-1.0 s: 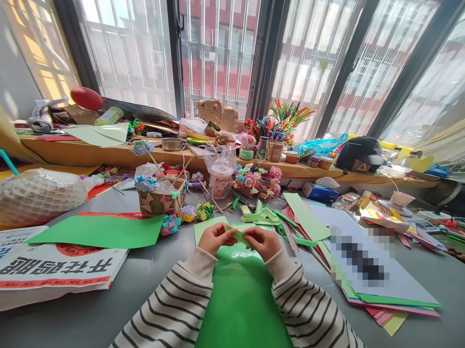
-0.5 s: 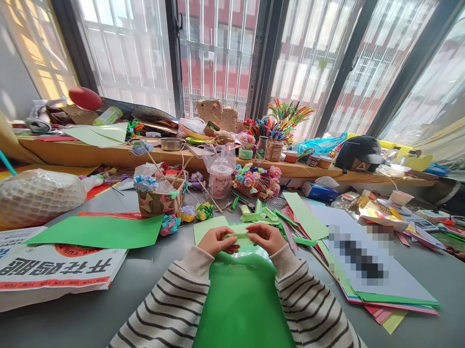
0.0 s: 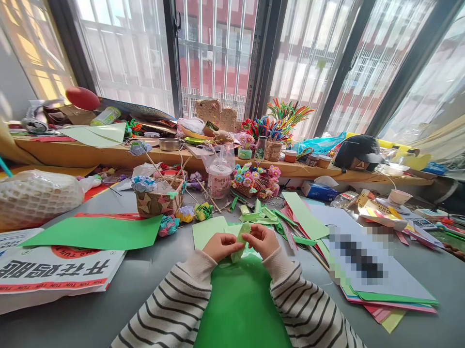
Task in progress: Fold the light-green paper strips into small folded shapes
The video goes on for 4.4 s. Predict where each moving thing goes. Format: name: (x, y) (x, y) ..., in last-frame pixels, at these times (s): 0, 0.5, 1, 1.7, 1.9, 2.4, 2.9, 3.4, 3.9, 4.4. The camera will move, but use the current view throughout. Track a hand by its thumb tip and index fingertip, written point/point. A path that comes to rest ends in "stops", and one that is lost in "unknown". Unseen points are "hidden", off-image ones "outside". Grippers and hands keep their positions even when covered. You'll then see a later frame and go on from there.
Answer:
small folded light-green paper strip: (240, 242) (241, 241) (240, 241) (242, 244) (241, 245) (233, 232) stops
left hand: (245, 246)/(238, 251) (247, 245)/(239, 255) (247, 245)/(238, 254) (248, 248)/(240, 256) (248, 246)/(240, 255) (239, 233)/(237, 239) (238, 231)/(234, 230) (236, 232)/(235, 232) (237, 233)/(237, 229) (232, 229)/(236, 229)
right hand: (243, 234)/(246, 230) (240, 234)/(246, 241) (240, 233)/(247, 241) (241, 232)/(245, 242) (240, 234)/(245, 243) (236, 239)/(238, 249) (237, 238)/(238, 242) (242, 235)/(241, 235) (243, 233)/(239, 233) (244, 234)/(236, 229)

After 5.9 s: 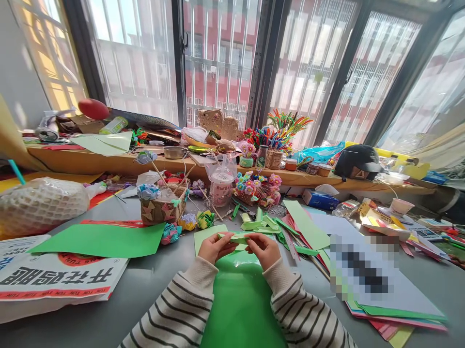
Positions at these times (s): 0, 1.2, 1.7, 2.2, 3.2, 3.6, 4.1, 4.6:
small folded light-green paper strip: (238, 239) (252, 230) (256, 220) (256, 220) hidden hidden hidden hidden
wide light-green paper strip: (240, 246) (240, 246) (240, 246) (238, 248) (243, 240) (243, 238) stops
left hand: (233, 235)/(232, 234) (231, 234)/(229, 234) (231, 239)/(228, 231) (232, 252)/(229, 236) (231, 236)/(229, 237) (236, 240)/(233, 240) (232, 233)/(230, 234) (235, 231)/(233, 239)
right hand: (247, 240)/(245, 237) (262, 232)/(262, 232) (268, 231)/(264, 227) (245, 259)/(240, 252) (255, 235)/(258, 239) (255, 237)/(255, 236) (253, 238)/(249, 235) (251, 240)/(245, 233)

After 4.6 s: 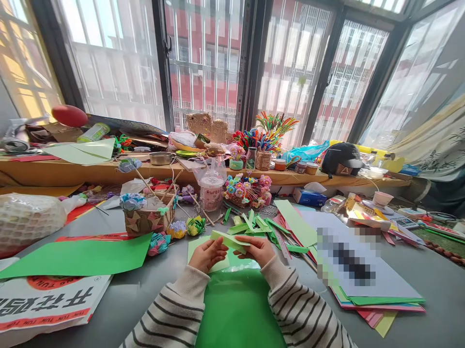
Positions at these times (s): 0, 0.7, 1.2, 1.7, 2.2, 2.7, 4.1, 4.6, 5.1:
wide light-green paper strip: (230, 241) (235, 263) (239, 268) (239, 268) (239, 262) (229, 249) (234, 254) (238, 256) (234, 254)
left hand: (225, 237)/(224, 245) (238, 252)/(229, 268) (240, 257)/(233, 272) (240, 259)/(234, 272) (238, 257)/(238, 264) (232, 247)/(229, 253) (227, 245)/(226, 246) (227, 245)/(226, 244) (232, 249)/(233, 247)
right hand: (241, 245)/(236, 238) (236, 247)/(234, 248) (235, 249)/(236, 252) (233, 250)/(237, 253) (236, 241)/(240, 247) (232, 250)/(234, 252) (237, 253)/(238, 257) (236, 250)/(237, 255) (236, 249)/(234, 253)

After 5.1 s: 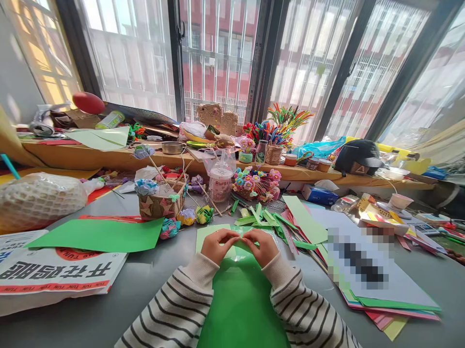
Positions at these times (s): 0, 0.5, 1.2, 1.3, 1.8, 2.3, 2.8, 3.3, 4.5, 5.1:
wide light-green paper strip: (242, 244) (241, 236) stops
left hand: (240, 239)/(240, 237) (230, 232)/(231, 233) (227, 229)/(230, 230) (228, 230)/(232, 227) (230, 235)/(233, 236) (235, 238)/(237, 238) (236, 240)/(239, 234) (233, 237)/(235, 237) (233, 238)/(236, 237) (236, 238)/(239, 235)
right hand: (244, 239)/(241, 243) (255, 233)/(253, 235) (248, 236)/(246, 238) (249, 236)/(246, 238) (257, 231)/(253, 233) (244, 239)/(241, 240) (244, 239)/(241, 241) (258, 228)/(256, 225) (255, 230)/(252, 228) (245, 238)/(242, 240)

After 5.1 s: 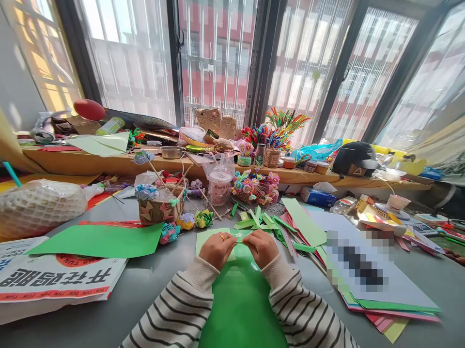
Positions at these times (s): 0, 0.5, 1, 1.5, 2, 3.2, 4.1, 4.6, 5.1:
wide light-green paper strip: (240, 239) (241, 236) (246, 230) (235, 242) (240, 251) (239, 250) (237, 255) (239, 256) (243, 254)
left hand: (235, 242)/(238, 238) (232, 241)/(236, 240) (221, 230)/(224, 227) (235, 239)/(238, 231) (247, 249)/(243, 246) (248, 251)/(245, 248) (242, 239)/(244, 247) (244, 242)/(245, 250) (242, 242)/(248, 249)
right hand: (245, 241)/(242, 243) (252, 235)/(250, 231) (253, 233)/(252, 236) (241, 246)/(240, 249) (241, 239)/(242, 232) (244, 236)/(240, 235) (244, 232)/(240, 236) (244, 234)/(236, 238) (243, 233)/(234, 238)

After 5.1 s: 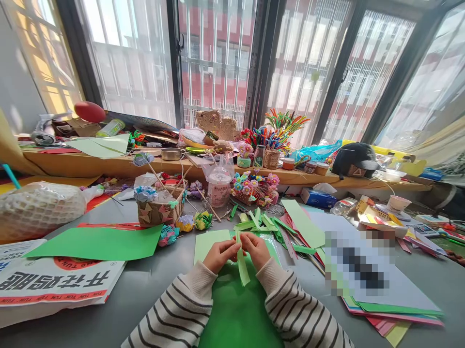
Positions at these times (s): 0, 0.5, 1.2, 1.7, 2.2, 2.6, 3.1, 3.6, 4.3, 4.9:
wide light-green paper strip: (241, 257) (235, 255) (237, 260) (239, 264) (238, 265) (238, 265) (236, 266) (234, 269) (235, 263) (235, 267)
left hand: (241, 245)/(246, 252) (241, 245)/(241, 250) (237, 243)/(236, 247) (235, 241)/(234, 244) (234, 238)/(233, 243) (235, 239)/(232, 244) (233, 239)/(232, 242) (237, 243)/(236, 244) (239, 248)/(237, 241) (241, 254)/(235, 235)
right hand: (242, 235)/(232, 241) (243, 237)/(241, 238) (241, 240)/(241, 240) (242, 244)/(239, 240) (240, 248)/(233, 245) (240, 248)/(233, 247) (240, 247)/(235, 244) (237, 246)/(238, 253) (241, 243)/(243, 249) (240, 245)/(242, 249)

